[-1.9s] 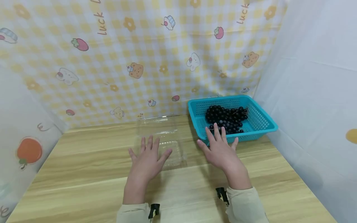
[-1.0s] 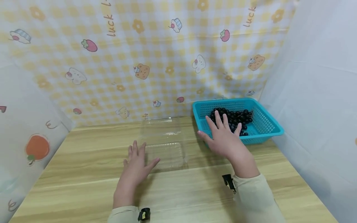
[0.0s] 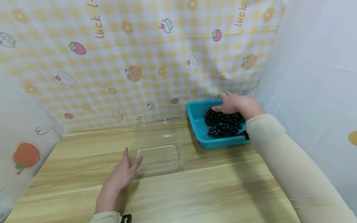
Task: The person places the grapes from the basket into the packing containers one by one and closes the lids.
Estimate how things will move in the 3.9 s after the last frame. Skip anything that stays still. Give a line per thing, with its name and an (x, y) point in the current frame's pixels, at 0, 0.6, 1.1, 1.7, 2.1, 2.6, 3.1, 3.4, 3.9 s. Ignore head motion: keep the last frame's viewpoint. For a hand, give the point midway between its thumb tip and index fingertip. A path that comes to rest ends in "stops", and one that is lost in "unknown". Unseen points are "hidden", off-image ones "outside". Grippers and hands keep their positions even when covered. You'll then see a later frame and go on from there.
large bunch of black grapes: (222, 117) (222, 117) (222, 117) (222, 117) (215, 117) (215, 117) (214, 117) stops
left hand: (130, 153) (128, 153) (131, 152) (135, 158) stops
right hand: (214, 101) (219, 108) (216, 112) (221, 114) (219, 114) (219, 113) (220, 115) (220, 116) (221, 118)

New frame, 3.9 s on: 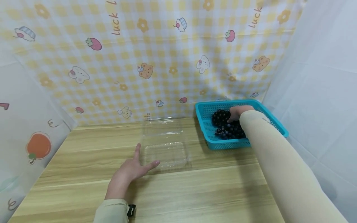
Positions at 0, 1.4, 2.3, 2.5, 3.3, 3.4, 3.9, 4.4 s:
large bunch of black grapes: (225, 118) (235, 120) (244, 111) (244, 110) (246, 99) (246, 99) (236, 98) (210, 105)
right hand: (229, 119) (231, 111) (238, 100) (237, 98) (240, 86) (239, 86) (228, 89) (205, 97)

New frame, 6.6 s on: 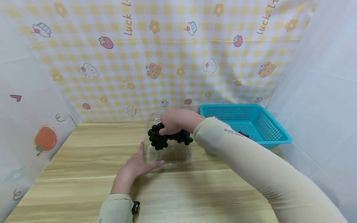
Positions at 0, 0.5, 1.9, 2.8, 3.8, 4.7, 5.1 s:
large bunch of black grapes: (169, 136) (165, 145) (160, 149) (162, 149) (163, 152) (163, 153) (161, 155)
right hand: (163, 134) (158, 141) (155, 141) (162, 148) (161, 152) (166, 149) (163, 154)

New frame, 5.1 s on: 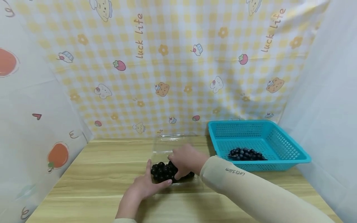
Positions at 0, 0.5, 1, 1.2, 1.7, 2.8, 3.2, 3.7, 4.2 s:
right hand: (171, 171) (166, 174) (172, 162) (173, 162) (169, 162) (166, 167) (163, 163) stops

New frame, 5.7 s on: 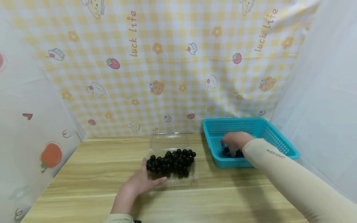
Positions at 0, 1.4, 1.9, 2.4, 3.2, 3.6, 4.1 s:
small bunch of dark purple grapes: (237, 153) (233, 141) (224, 134) (201, 139) (163, 153) (161, 161) (178, 169)
left hand: (152, 169) (153, 169) (153, 171) (152, 170) (149, 162) stops
right hand: (227, 154) (235, 130) (224, 119) (199, 123) (161, 139) (162, 149) (188, 160)

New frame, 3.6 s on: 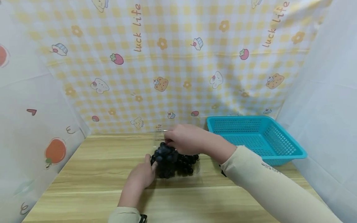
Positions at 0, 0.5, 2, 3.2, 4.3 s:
small bunch of dark purple grapes: (166, 159) (183, 168) (175, 167) (172, 168) (170, 168)
left hand: (152, 160) (152, 158) (154, 168) stops
right hand: (166, 147) (193, 159) (178, 169) (176, 172) (175, 175)

